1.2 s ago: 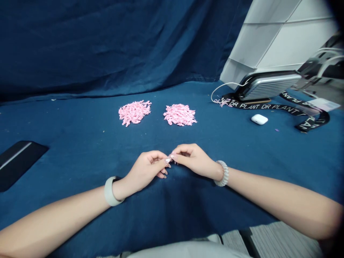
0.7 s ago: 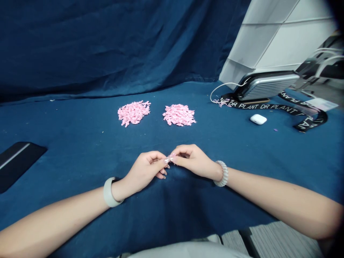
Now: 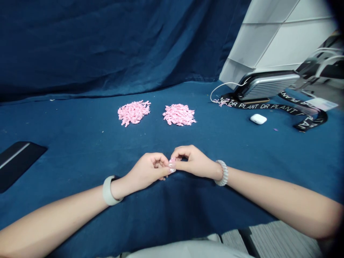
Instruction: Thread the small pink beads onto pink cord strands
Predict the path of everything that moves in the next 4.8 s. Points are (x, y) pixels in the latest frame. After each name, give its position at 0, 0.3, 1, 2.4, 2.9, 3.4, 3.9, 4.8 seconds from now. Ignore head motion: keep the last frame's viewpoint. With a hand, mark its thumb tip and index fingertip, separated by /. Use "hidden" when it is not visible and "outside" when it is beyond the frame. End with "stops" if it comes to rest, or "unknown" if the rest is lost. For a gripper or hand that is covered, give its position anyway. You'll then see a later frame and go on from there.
left hand: (176, 170)/(169, 170) (176, 172)/(169, 171) (176, 173)/(169, 172) (173, 165)/(170, 154) (173, 165)/(170, 152) (172, 165)/(170, 153) stops
right hand: (169, 167)/(171, 166) (169, 169)/(172, 167) (171, 170)/(173, 169) (179, 138)/(177, 125) (170, 168)/(168, 164) (170, 165)/(167, 163) (168, 170)/(164, 164) (170, 168)/(165, 164)

